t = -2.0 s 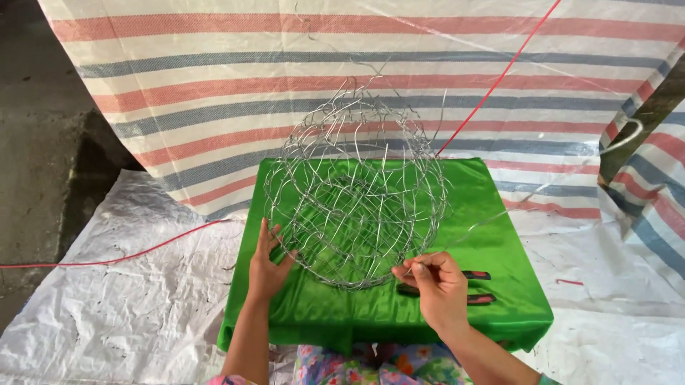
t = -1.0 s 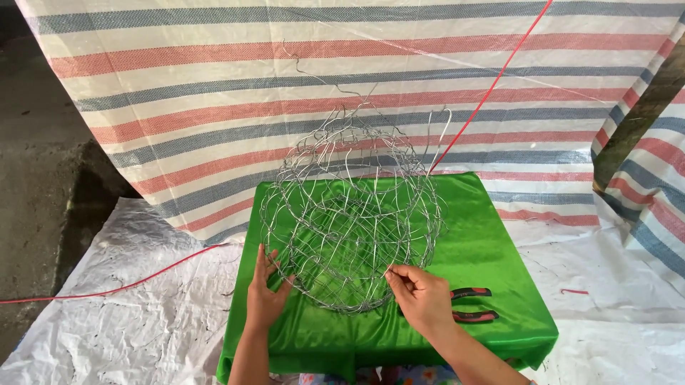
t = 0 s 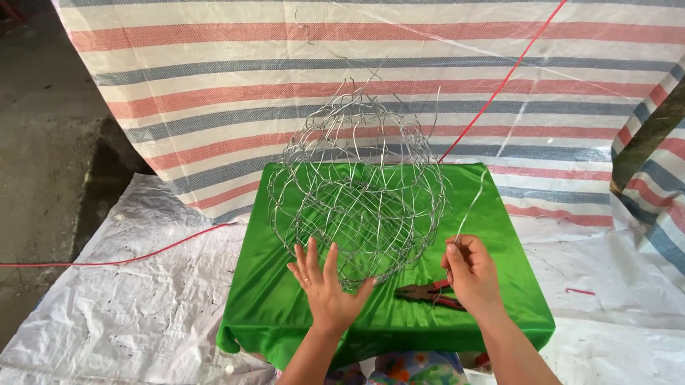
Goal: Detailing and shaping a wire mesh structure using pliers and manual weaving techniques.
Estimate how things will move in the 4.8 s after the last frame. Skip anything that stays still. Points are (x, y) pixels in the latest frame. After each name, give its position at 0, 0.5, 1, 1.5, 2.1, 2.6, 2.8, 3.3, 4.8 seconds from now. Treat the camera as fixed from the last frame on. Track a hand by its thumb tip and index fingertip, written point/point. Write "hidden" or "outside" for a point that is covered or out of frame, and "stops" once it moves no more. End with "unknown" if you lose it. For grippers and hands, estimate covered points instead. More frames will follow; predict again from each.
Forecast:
silver wire mesh basket: (356, 192) (353, 181) (320, 162) (323, 167) (333, 178) (341, 182) (344, 182) (346, 183) (338, 176)
long silver wire strand: (487, 169) (471, 160) (408, 148) (320, 129) (266, 159) (271, 216) (274, 215) (274, 194) (267, 187)
left hand: (376, 277)/(336, 244) (350, 235)/(328, 217) (281, 193)/(271, 182) (293, 209)/(279, 195) (318, 229)/(269, 198) (331, 206)/(299, 173) (335, 209)/(301, 170) (323, 191)/(312, 177) (332, 155)/(328, 147)
right hand: (451, 247)/(446, 247) (442, 243)/(440, 241) (421, 234)/(414, 233) (361, 204)/(360, 190) (354, 226)/(358, 213) (356, 245)/(358, 234) (357, 244)/(359, 239) (364, 240)/(367, 243) (355, 229)/(360, 231)

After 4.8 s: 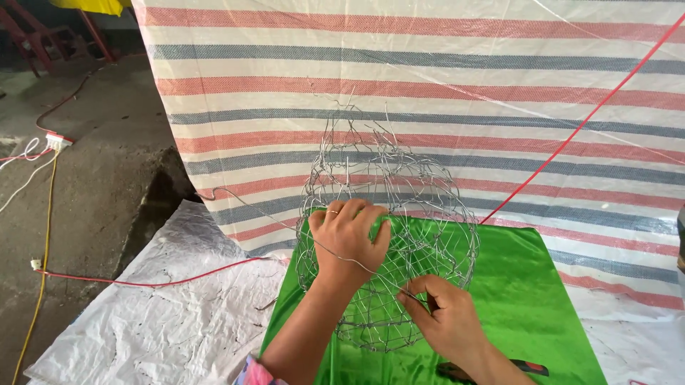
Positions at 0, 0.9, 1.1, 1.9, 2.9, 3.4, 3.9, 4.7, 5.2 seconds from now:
silver wire mesh basket: (387, 237) (382, 239) (382, 239) (372, 274) (386, 252) (385, 254) (383, 251) (376, 229) (370, 211)
long silver wire strand: (316, 242) (305, 261) (319, 249) (465, 201) (497, 223) (469, 228) (466, 220) (405, 217) (533, 181)
left hand: (386, 220)/(383, 211) (400, 229)/(380, 230) (391, 221)/(378, 226) (345, 286)/(331, 292) (438, 293)/(431, 272) (295, 302)/(280, 282) (306, 295)/(305, 278) (347, 328)/(368, 315) (353, 310)/(368, 301)
right hand: (402, 296)/(407, 299) (397, 306)/(402, 306) (405, 305)/(403, 300) (468, 294)/(459, 289) (490, 314)/(480, 304) (446, 325)/(432, 310) (417, 316)/(410, 294) (412, 266)/(400, 250) (475, 274)/(459, 258)

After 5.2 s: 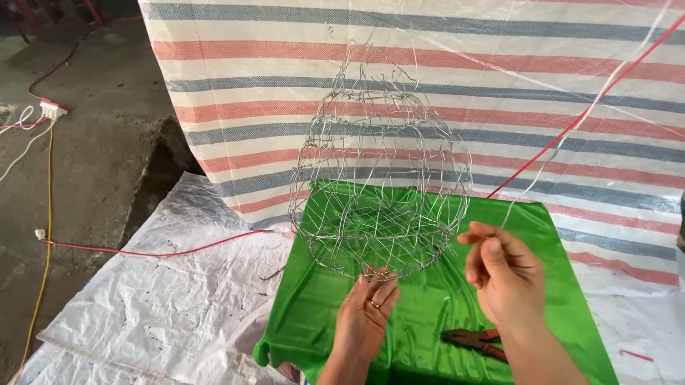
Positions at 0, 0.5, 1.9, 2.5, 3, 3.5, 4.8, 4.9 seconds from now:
long silver wire strand: (557, 150) (497, 129) (415, 151) (411, 173) hidden hidden (558, 304) (556, 305)
left hand: (362, 279)/(377, 270) (371, 281)/(390, 269) (399, 297)/(398, 280) (378, 288)/(399, 276) (385, 274)/(395, 268) (397, 279)/(397, 260) (403, 273)/(408, 266) (396, 270)/(409, 266)
right hand: (489, 244)/(473, 229) (432, 231)/(416, 221) (410, 222)/(402, 187) (407, 224)/(399, 221) (681, 69)/(652, 82) unknown

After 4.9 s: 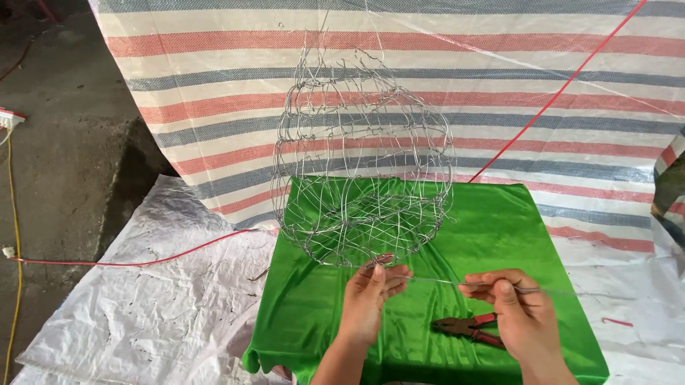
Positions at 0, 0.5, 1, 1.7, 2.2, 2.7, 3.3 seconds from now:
silver wire mesh basket: (363, 171) (363, 169) (371, 179) (392, 224) stops
long silver wire strand: (541, 291) (543, 296) (547, 288) (557, 285) hidden hidden (455, 339)
left hand: (380, 266)/(394, 261) (382, 264)/(394, 257) (391, 284)/(401, 282) (417, 341)/(418, 333) unknown
right hand: (500, 285)/(482, 283) (521, 289)/(503, 287) (537, 284)/(522, 282) (521, 312)/(498, 304) outside (423, 377)/(422, 364) (486, 312)/(482, 300)

